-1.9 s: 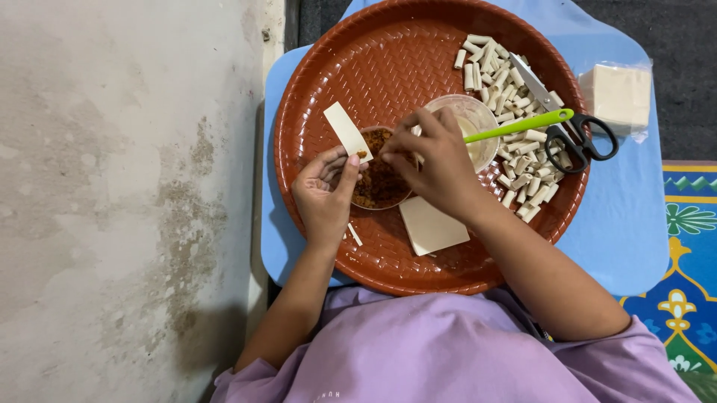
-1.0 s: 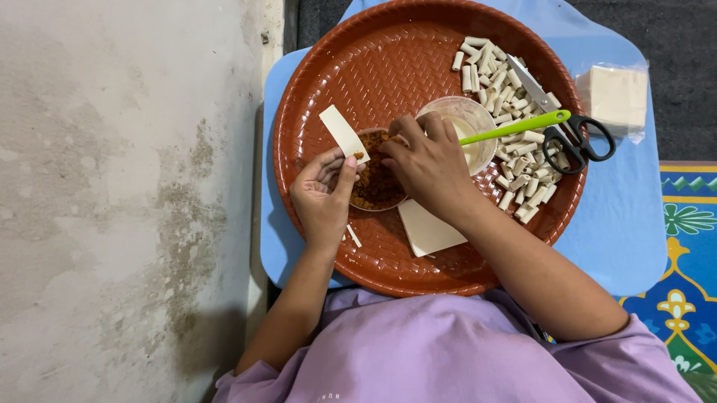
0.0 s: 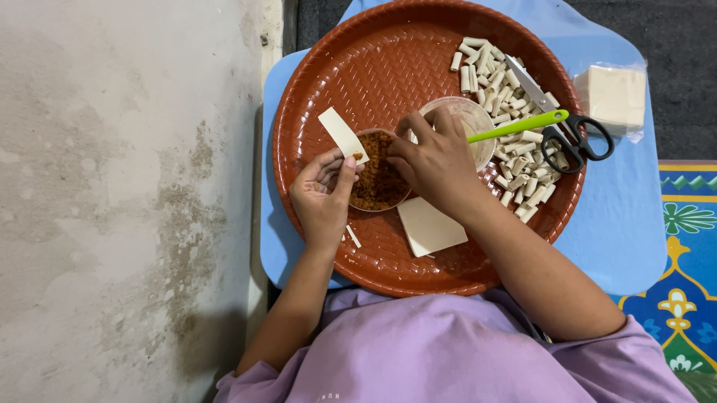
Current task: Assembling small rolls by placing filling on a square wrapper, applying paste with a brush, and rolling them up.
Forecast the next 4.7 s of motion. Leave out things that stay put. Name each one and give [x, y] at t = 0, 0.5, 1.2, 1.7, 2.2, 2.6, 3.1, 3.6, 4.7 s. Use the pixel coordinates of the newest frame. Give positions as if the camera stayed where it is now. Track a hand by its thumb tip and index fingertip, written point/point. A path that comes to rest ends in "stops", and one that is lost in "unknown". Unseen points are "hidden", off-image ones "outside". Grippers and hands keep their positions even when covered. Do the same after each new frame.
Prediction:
cream pastry wrapper strip: [343, 135] [343, 136] [353, 136] [352, 137] [350, 138] [351, 138] [354, 140] stops
left hand: [351, 160]/[344, 152] [352, 160]/[345, 152] [358, 163]/[354, 154] [361, 163]/[354, 153] [360, 163]/[353, 155] [360, 164]/[355, 154] [361, 166]/[355, 155] [361, 166]/[357, 154] [364, 167]/[361, 164]
right hand: [394, 156]/[398, 150] [395, 147]/[400, 142] [379, 156]/[377, 155] [380, 152]/[383, 150] [384, 155]/[384, 153] [383, 160]/[378, 159] [381, 165]/[376, 162] [380, 156]/[380, 160] [382, 158]/[379, 164]

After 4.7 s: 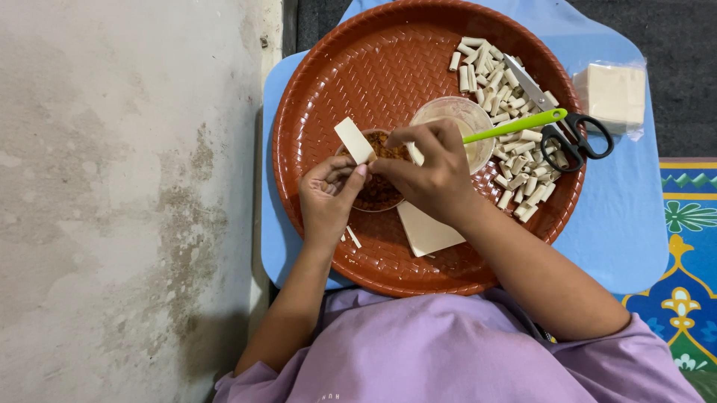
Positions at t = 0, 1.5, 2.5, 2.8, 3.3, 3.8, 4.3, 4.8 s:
cream pastry wrapper strip: [355, 141] [354, 145] [355, 148] [356, 150] [361, 152] [359, 151] [363, 158] [360, 158]

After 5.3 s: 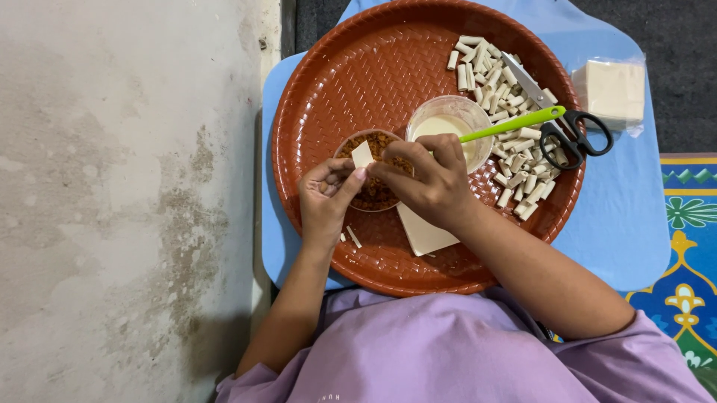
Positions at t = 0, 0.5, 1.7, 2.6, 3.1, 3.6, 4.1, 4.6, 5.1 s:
cream pastry wrapper strip: [362, 157] [358, 154] [358, 160] [360, 160] [359, 156] [363, 160] [363, 161] [383, 147] [405, 150]
green silicone pastry brush: [503, 128] [503, 128] [503, 128] [503, 128] [503, 128] [503, 128] [503, 128] [503, 128] [486, 141]
left hand: [361, 171]/[355, 168] [355, 166]/[355, 171] [356, 169]/[349, 168] [361, 171]/[356, 168] [359, 165]/[359, 169] [359, 168]/[362, 165] [362, 172]/[362, 167] [382, 157]/[382, 141] [406, 153]/[409, 153]
right hand: [376, 158]/[382, 168] [375, 160]/[375, 167] [376, 161]/[377, 171] [375, 160]/[380, 168] [375, 158]/[376, 165] [377, 158]/[376, 165] [376, 157]/[381, 173] [545, 77]/[631, 59] [493, 133]/[492, 124]

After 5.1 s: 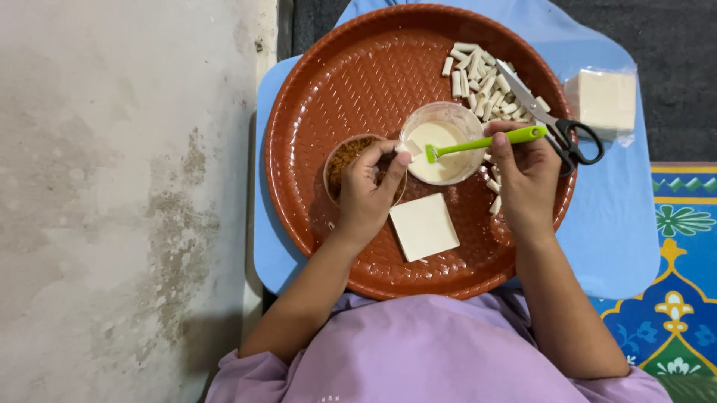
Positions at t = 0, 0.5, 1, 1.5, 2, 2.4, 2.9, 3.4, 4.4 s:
cream pastry wrapper strip: [406, 150] [410, 151] [419, 136] [429, 135] [431, 134] [432, 135] [433, 134] stops
green silicone pastry brush: [487, 142] [501, 138] [551, 141] [531, 143] [533, 143] [533, 148] [542, 149] [544, 149] [512, 143]
left hand: [406, 153]/[409, 153] [410, 156]/[408, 156] [420, 142]/[417, 140] [415, 150]/[421, 137] [418, 148]/[423, 133] [424, 145]/[424, 139] [425, 146]/[425, 137] [423, 146]/[421, 136] [432, 145]/[432, 136]
right hand: [494, 134]/[493, 124] [516, 137]/[504, 141] [607, 147]/[595, 141] [586, 146]/[573, 139] [586, 146]/[573, 141] [583, 148]/[575, 143] [595, 150]/[585, 146] [599, 155]/[586, 148] [541, 130]/[542, 128]

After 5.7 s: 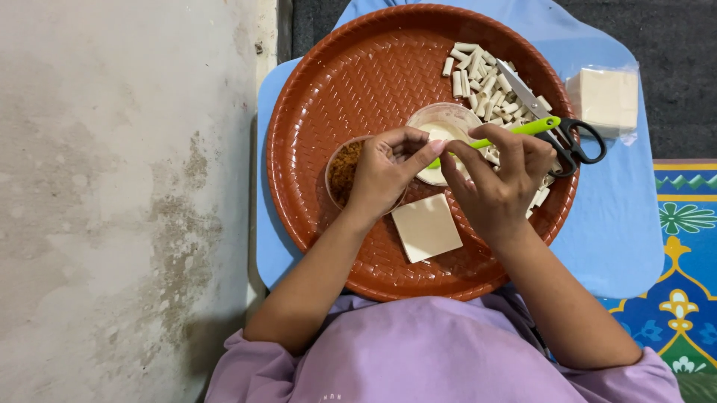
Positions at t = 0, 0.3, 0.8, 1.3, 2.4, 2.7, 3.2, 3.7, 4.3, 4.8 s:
cream pastry wrapper strip: [438, 141] [438, 139] [437, 138] [440, 137] [441, 141] [442, 139] [451, 140] [547, 171] hidden hidden
left hand: [441, 145]/[435, 141] [441, 151]/[438, 142] [436, 145]/[433, 142] [433, 150]/[438, 148] [442, 149]/[439, 136] [439, 145]/[434, 136] [441, 148]/[441, 136] [413, 158]/[420, 141] [402, 190]/[406, 176] [409, 203]/[411, 193]
right hand: [448, 141]/[452, 147] [448, 140]/[454, 143] [454, 133]/[452, 142] [448, 135]/[454, 141] [441, 152]/[446, 139] [444, 147]/[447, 138] [455, 146]/[459, 135] [550, 182]/[564, 169] [484, 208]/[477, 194] [441, 222]/[440, 197]

